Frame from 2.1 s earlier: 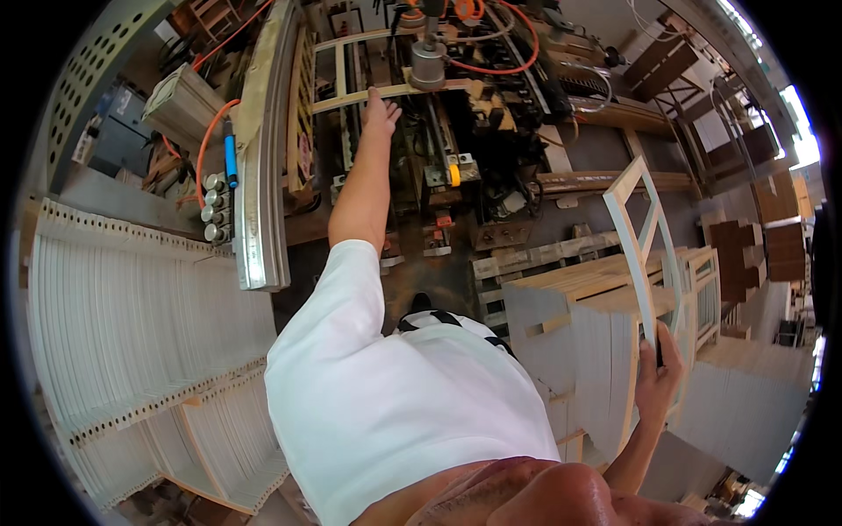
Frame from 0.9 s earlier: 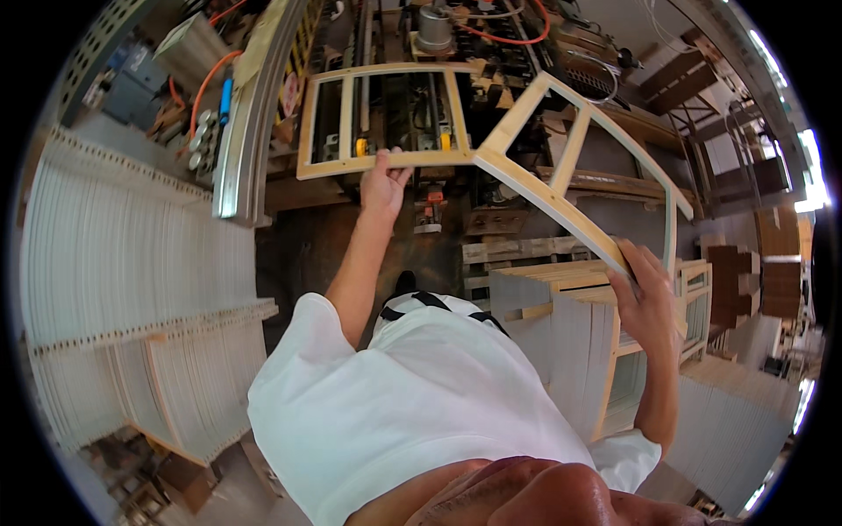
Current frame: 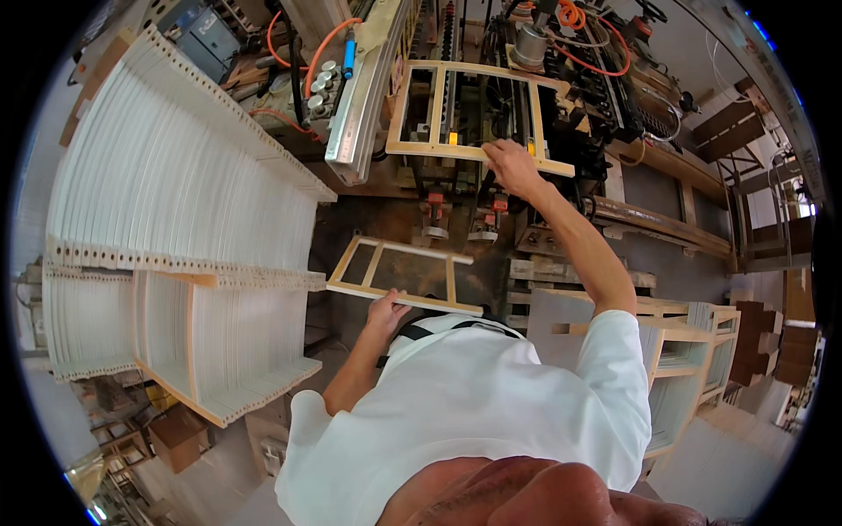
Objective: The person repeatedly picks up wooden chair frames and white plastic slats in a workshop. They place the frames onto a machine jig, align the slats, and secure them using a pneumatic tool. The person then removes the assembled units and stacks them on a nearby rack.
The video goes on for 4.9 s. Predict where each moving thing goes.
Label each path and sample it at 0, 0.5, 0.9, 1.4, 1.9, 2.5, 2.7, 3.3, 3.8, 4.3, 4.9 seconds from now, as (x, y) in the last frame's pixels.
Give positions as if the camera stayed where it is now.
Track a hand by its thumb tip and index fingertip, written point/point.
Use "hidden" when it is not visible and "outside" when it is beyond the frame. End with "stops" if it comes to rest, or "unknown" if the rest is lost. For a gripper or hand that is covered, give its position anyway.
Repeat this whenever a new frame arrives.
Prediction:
wooden chair frame: (405, 274) (387, 283) (392, 293) (392, 281) (379, 277) (267, 364) (220, 399) (198, 317) (205, 342) (214, 345) (214, 345)
wooden chair frame: (476, 113) (474, 62) (468, 45) (460, 45) (463, 45) (464, 39) (458, 41) (477, 47) stops
left hand: (393, 288)/(399, 289) (382, 296)/(386, 298) (389, 305)/(393, 305) (398, 295)/(400, 296) (400, 302)/(398, 301) (306, 448)/(297, 430) (228, 496)/(219, 474) (146, 366)/(156, 377) (194, 340)/(174, 323) (210, 344)/(190, 333) (490, 256)/(491, 249)
right hand: (490, 163)/(487, 150) (487, 88)/(487, 85) (486, 67)/(484, 65) (484, 65)/(482, 62) (483, 64)/(480, 61) (473, 57)/(475, 48) (436, 65)/(435, 50) (466, 243)/(464, 232) (563, 293)/(563, 280) (671, 356)/(685, 337) (630, 423)/(642, 413)

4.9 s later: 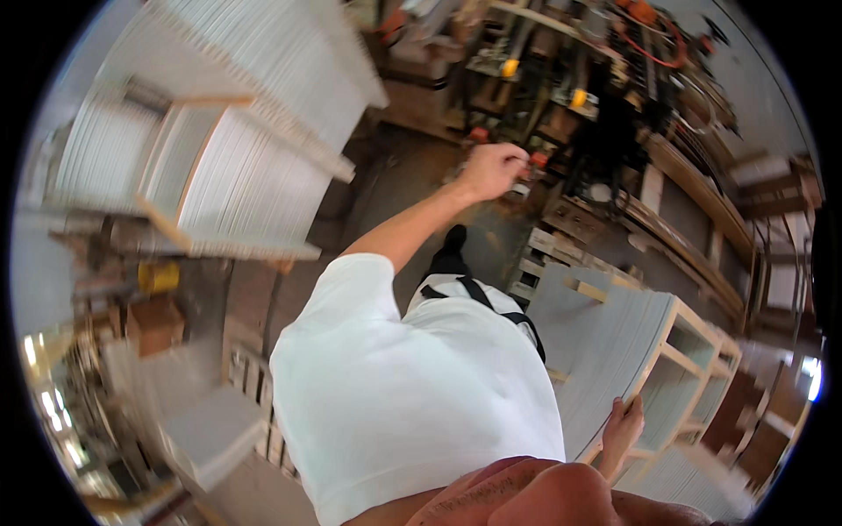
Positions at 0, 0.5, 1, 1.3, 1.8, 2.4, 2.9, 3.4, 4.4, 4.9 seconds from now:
wooden chair frame: (553, 13) (553, 13) (554, 14) (554, 21) (543, 57) (493, 135) (424, 175) (424, 184) (429, 190) (422, 165)
wooden chair frame: (674, 388) (722, 335) (701, 208) (705, 203) (685, 147) (535, 64) (536, 63) (541, 31) (533, 12) (539, 13)
left hand: (523, 162)/(525, 158) (542, 44)/(545, 50) (548, 23)/(549, 35) (547, 35)/(546, 42) (531, 88)/(537, 91) (472, 175)/(479, 177) (423, 193)/(426, 198) (422, 197)/(424, 203) (434, 199)/(435, 204) (438, 195)/(436, 197)
right hand: (621, 403)/(634, 399) (674, 393)/(686, 389) (667, 300)/(686, 281) (679, 277)/(696, 257) (685, 218)/(693, 192) (546, 109)/(544, 92) (544, 104)/(541, 89) (557, 51)/(557, 46) (557, 27)/(557, 26) (558, 25)/(556, 24)

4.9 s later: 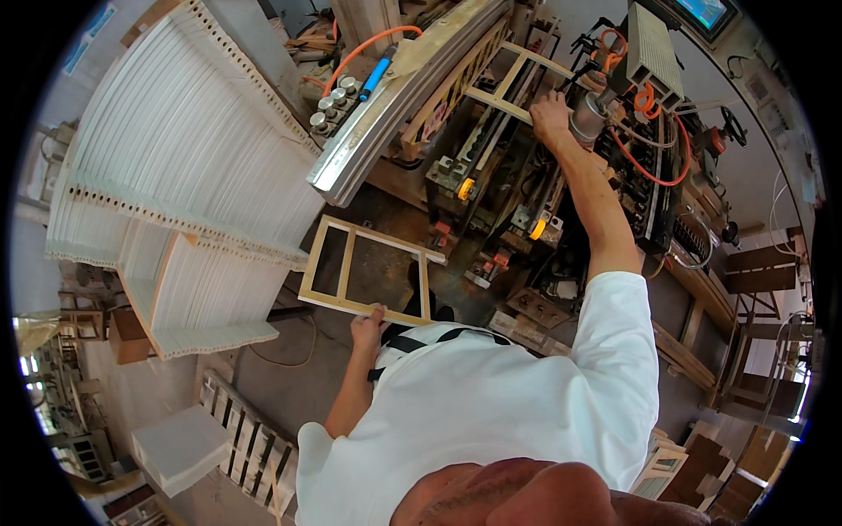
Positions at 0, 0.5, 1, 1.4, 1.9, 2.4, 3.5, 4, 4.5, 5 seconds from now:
wooden chair frame: (371, 271) (301, 284) (160, 315) (182, 260) (177, 280) (185, 286) stops
wooden chair frame: (529, 89) (543, 87) (531, 93) (538, 100) (538, 100) (538, 100) (538, 100) (542, 99) (525, 127) (474, 234)
wooden chair frame: hidden hidden hidden hidden hidden (547, 521) (623, 479) (623, 371) (619, 343) (555, 259)
left hand: (381, 307)/(381, 306) (317, 362)/(315, 350) (128, 378)/(133, 362) (132, 283)/(139, 283) (167, 285)/(163, 279) (224, 307)/(211, 281) (520, 129)/(517, 134) (528, 105)/(532, 117) (512, 141)/(519, 143) (451, 276)/(457, 274)
right hand: (541, 117)/(540, 115) (542, 110)/(543, 111) (456, 114)/(461, 99) (426, 261)/(428, 250) (495, 347)/(500, 335) (573, 476)/(593, 467) (572, 518)/(586, 517) (571, 443)/(593, 435) (577, 421)/(599, 408) (553, 314)/(563, 297)

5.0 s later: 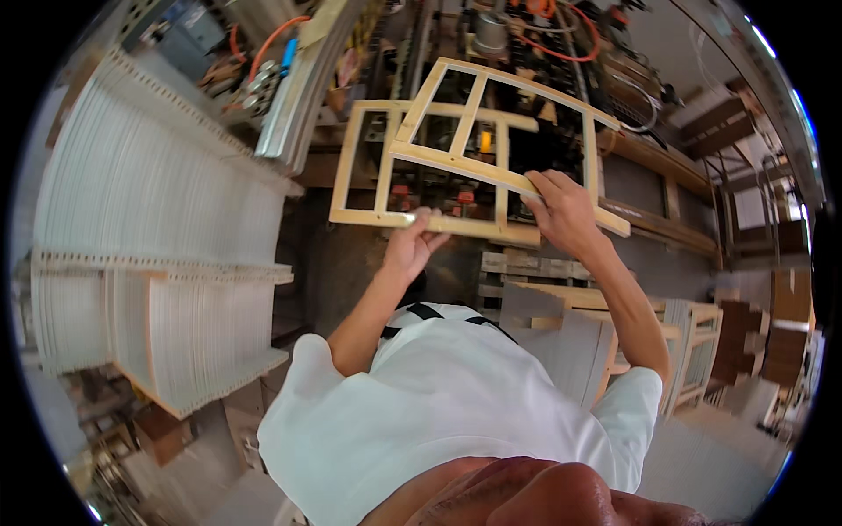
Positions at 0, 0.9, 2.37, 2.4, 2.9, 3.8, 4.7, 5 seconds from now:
wooden chair frame: (428, 168) (346, 261) (321, 251) (315, 253) (207, 373) (176, 335) stops
wooden chair frame: (507, 138) (431, 63) (427, 32) (428, 32) (430, 33) (445, 41) stops
left hand: (423, 215)/(428, 211) (349, 274)/(353, 272) (356, 301)/(348, 293) (354, 307)/(346, 298) (232, 469)/(220, 445) (131, 350)/(121, 349) (311, 277)/(303, 257) (410, 180)/(406, 170)
right hand: (531, 198)/(533, 178) (453, 98)/(450, 91) (448, 53)/(449, 51) (448, 53)/(450, 51) (450, 46)/(448, 39) (408, 174)/(408, 159) (618, 358)/(641, 341) (586, 414)/(602, 405)

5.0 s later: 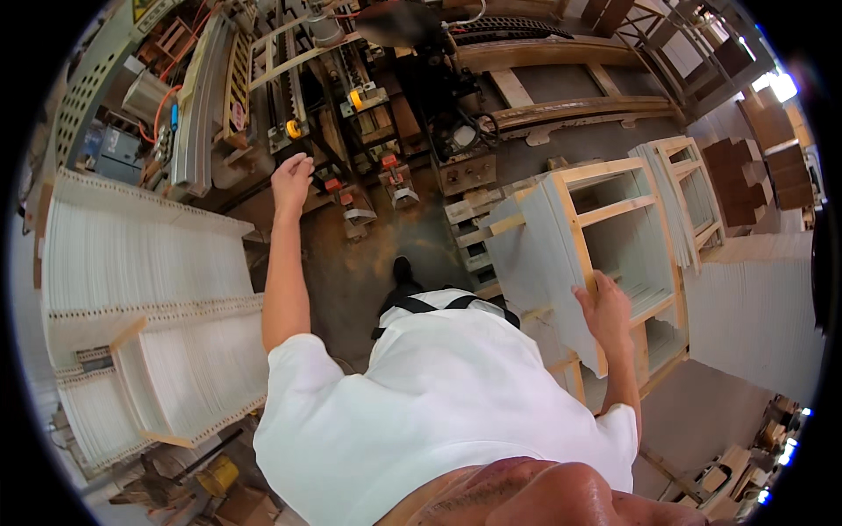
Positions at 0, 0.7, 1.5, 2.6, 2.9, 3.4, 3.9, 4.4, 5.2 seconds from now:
wooden chair frame: (300, 46) (300, 46) (293, 48) (319, 162) (325, 214) (319, 267) (323, 261) (334, 273) (344, 272)
wooden chair frame: (621, 250) (595, 152) (480, 59) (337, 83) (301, 103) (299, 102) (304, 93) (289, 58) (287, 51)
left hand: (309, 158)/(307, 154) (301, 60)/(309, 70) (292, 61)/(301, 63) (327, 204)/(336, 196) (323, 252)/(333, 247) (319, 283)/(324, 282) (319, 274)/(325, 274) (331, 283)/(336, 282) (342, 280)/(347, 279)
right hand: (585, 288)/(599, 272) (593, 233)/(607, 219) (506, 138)/(512, 111) (383, 116)/(373, 102) (334, 135)/(326, 125) (335, 136)/(323, 126) (331, 128)/(323, 119) (318, 68)/(318, 66) (310, 58)/(313, 57)

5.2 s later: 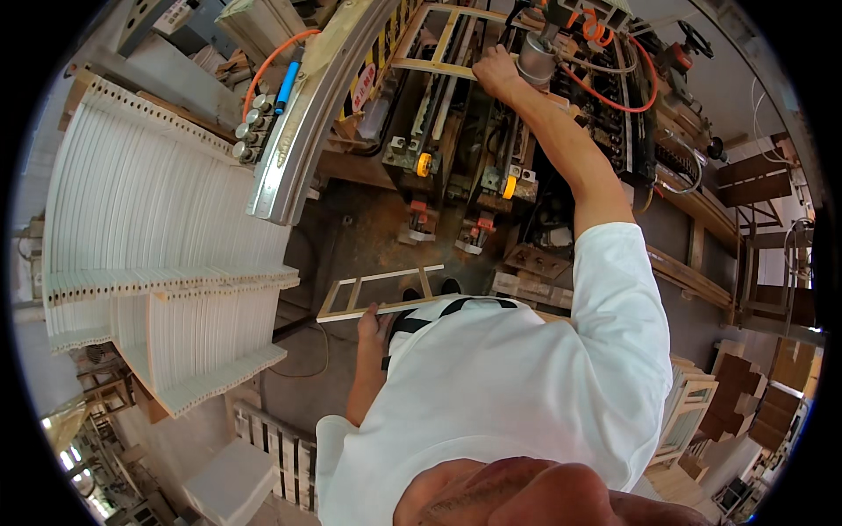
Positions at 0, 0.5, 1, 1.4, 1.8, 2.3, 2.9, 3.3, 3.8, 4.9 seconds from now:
wooden chair frame: (378, 292) (365, 297) (359, 288) (343, 290) (250, 349) (159, 311) (174, 335) stops
wooden chair frame: hidden hidden hidden hidden hidden hidden hidden (590, 476) (596, 455) (641, 374)
left hand: (373, 304)/(378, 303) (365, 312)/(368, 311) (363, 310)/(366, 308) (358, 340)/(359, 334) (260, 446)/(259, 431) (124, 374)/(130, 362) (110, 412)/(106, 395) (331, 299)/(342, 286) (438, 120)/(449, 126) (477, 71)/(481, 78)
right hand: (487, 76)/(490, 77) (486, 71)/(485, 71) (489, 71)/(488, 69) (485, 70)/(485, 67) (478, 64)/(494, 48) (342, 236)/(337, 227) (491, 318)/(496, 305) (573, 402)/(587, 389) (548, 463)/(568, 460) (591, 446)/(609, 438)

